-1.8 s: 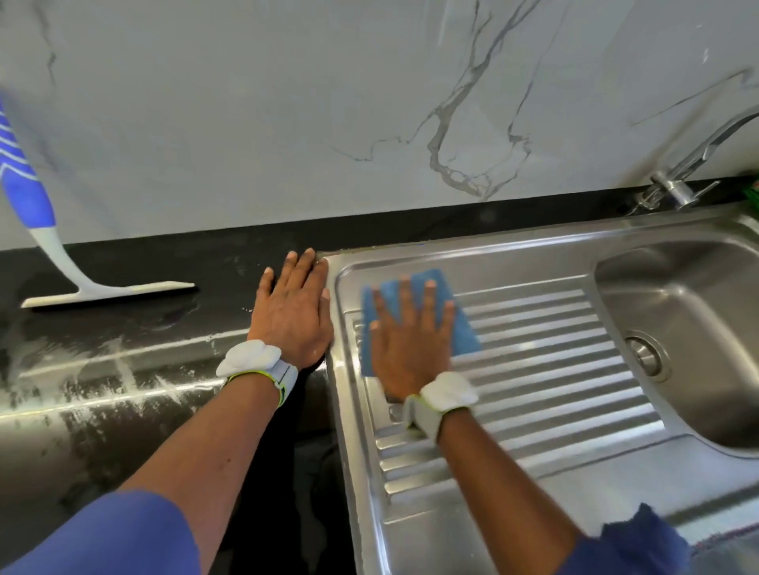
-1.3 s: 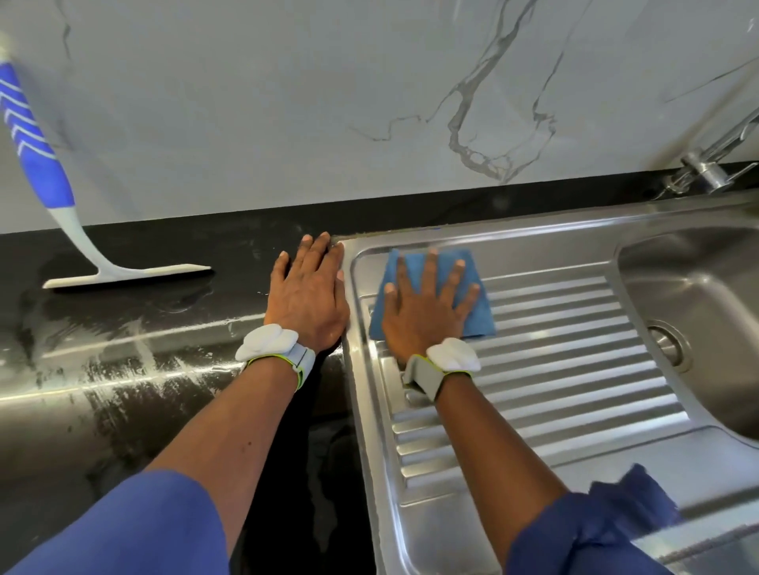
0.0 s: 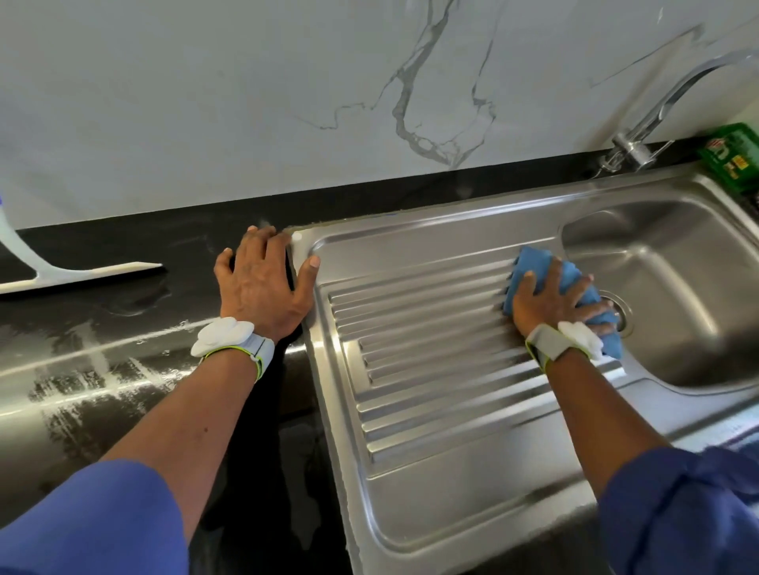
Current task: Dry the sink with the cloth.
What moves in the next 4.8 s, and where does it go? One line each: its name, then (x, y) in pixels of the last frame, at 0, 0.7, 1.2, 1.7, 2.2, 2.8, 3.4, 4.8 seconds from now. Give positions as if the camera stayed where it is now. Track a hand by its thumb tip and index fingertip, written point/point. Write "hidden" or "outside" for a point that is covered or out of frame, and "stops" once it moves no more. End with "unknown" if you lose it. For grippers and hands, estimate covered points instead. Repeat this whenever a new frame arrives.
blue cloth: (560, 294) (515, 337) (400, 344) (445, 347) (458, 367) (554, 352) (584, 354) (399, 386)
left hand: (308, 257)/(286, 239) (311, 258)/(286, 248) (312, 259)/(286, 249) (311, 259)/(288, 250) (309, 259)/(285, 249) (312, 260)/(288, 251) (312, 259)/(285, 245) (310, 261)/(291, 253)
right hand: (527, 275)/(555, 264) (462, 347)/(502, 311) (355, 368)/(373, 323) (417, 366)/(429, 327) (444, 394)/(445, 357) (531, 348)/(542, 318) (547, 341)/(586, 329) (371, 443)/(366, 392)

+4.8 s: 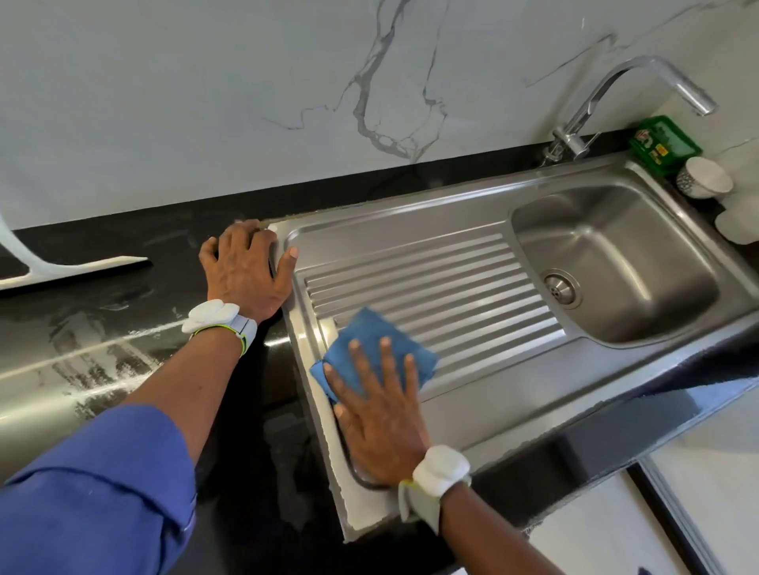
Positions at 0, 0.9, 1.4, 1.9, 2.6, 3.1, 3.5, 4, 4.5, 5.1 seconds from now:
blue cloth: (371, 353) (374, 377) (330, 476) (284, 463) (484, 338) (705, 270) (694, 201) (647, 221) (624, 225) (670, 234)
left hand: (287, 248)/(269, 243) (282, 256)/(267, 250) (223, 284)/(211, 272) (137, 347)/(132, 334) (474, 354)/(476, 282) (684, 254)/(693, 226) (697, 202)/(677, 224) (637, 222)/(655, 224) (635, 222)/(625, 225) (683, 212)/(665, 216)
right hand: (348, 403)/(342, 361) (338, 424)/(333, 380) (310, 548)/(282, 500) (291, 528)/(251, 502) (487, 324)/(466, 292) (682, 248)/(687, 259) (701, 184)/(709, 223) (656, 194)/(649, 231) (641, 211)/(632, 232) (675, 227)/(668, 222)

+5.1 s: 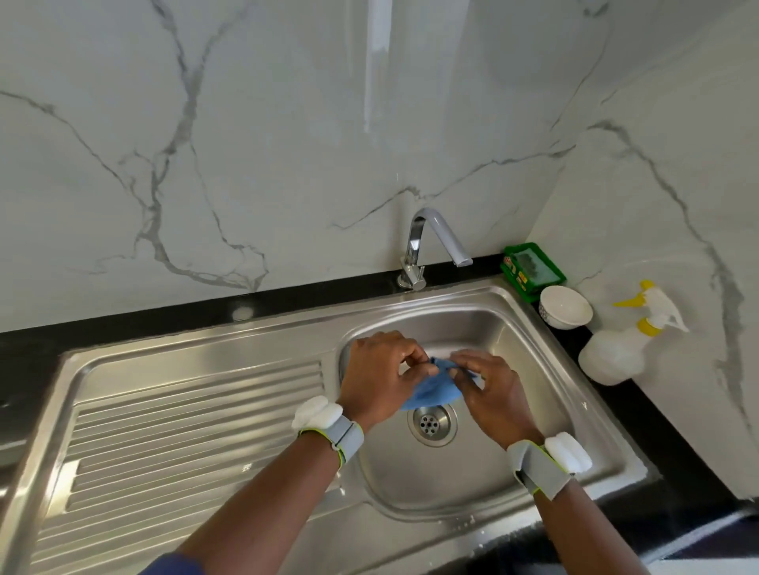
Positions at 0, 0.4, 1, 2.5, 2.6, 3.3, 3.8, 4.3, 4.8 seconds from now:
blue cloth: (435, 384) (458, 409) (258, 479) outside outside (17, 394) outside (117, 373) (113, 414)
blue and white squeegee: outside outside outside outside outside outside outside outside (16, 319)
left hand: (434, 363)/(425, 365) (437, 359)/(432, 365) (235, 436)/(227, 447) outside outside outside outside outside outside
right hand: (452, 375)/(443, 368) (471, 366)/(461, 364) (285, 433)/(272, 445) outside outside outside outside (86, 376)/(103, 344) (73, 420)/(87, 388)

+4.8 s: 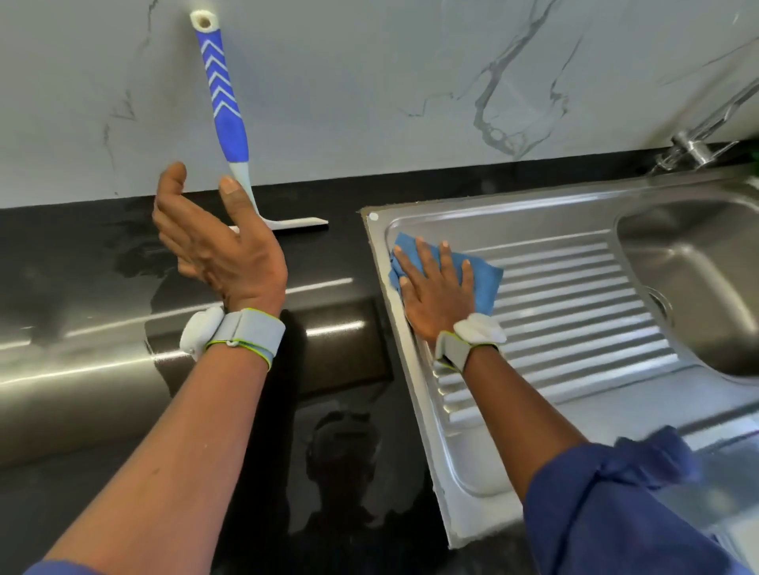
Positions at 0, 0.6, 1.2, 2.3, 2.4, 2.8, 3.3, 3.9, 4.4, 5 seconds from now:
blue cloth: (446, 275) (531, 558) (722, 505) outside outside outside outside (750, 192) (739, 140) (694, 151)
left hand: (219, 185)/(185, 176) (407, 259)/(403, 250) (670, 364)/(664, 357) outside outside outside outside/(755, 322) (654, 247)/(623, 229) (654, 248)/(619, 232) (652, 247)/(618, 235)
right hand: (407, 278)/(402, 249) outside/(481, 555) (670, 503)/(673, 456) outside outside outside outside (749, 187)/(741, 180) (718, 156)/(741, 142) (704, 167)/(703, 158)

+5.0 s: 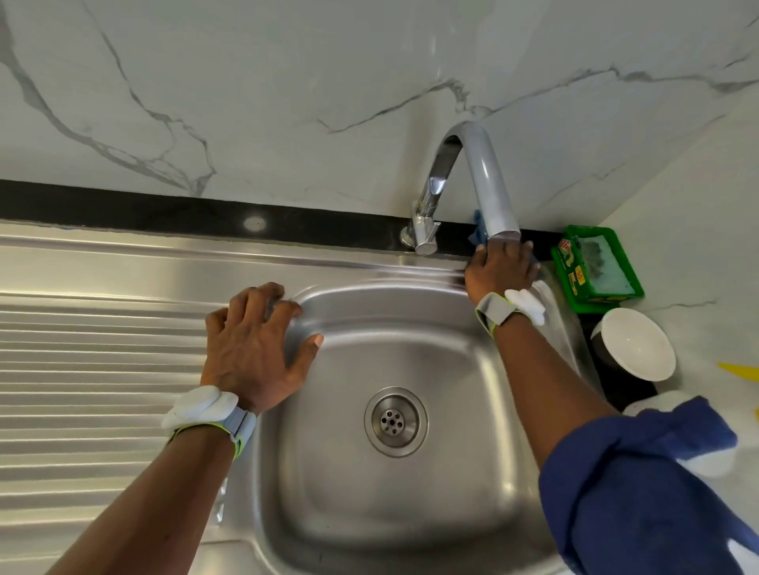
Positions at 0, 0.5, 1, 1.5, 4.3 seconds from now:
blue cloth: (479, 231) (470, 246) (459, 264) (513, 178) (423, 214)
right hand: (483, 253)/(496, 242) (504, 251)/(521, 245) (454, 292)/(469, 256) (532, 192)/(523, 171) (430, 219)/(440, 207)

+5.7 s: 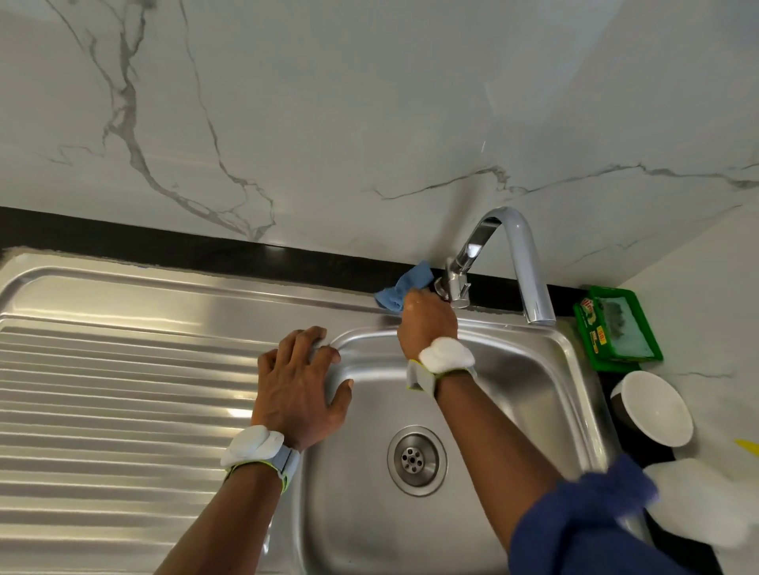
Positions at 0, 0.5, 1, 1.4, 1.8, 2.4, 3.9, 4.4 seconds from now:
blue cloth: (406, 288) (423, 324) (434, 322) (438, 323) (445, 316) (448, 402) (466, 414) hidden
left hand: (347, 389)/(331, 364) (345, 389)/(331, 365) (343, 390)/(331, 365) (344, 389)/(331, 364) (344, 388)/(331, 364) (427, 431)/(407, 368) (465, 424)/(463, 396) (459, 389)/(445, 432)
right hand: (407, 314)/(408, 301) (439, 321)/(447, 274) (448, 315)/(459, 278) (442, 318)/(448, 282) (463, 296)/(460, 284) (464, 407)/(465, 381) (462, 398)/(462, 425) (479, 379)/(476, 430)

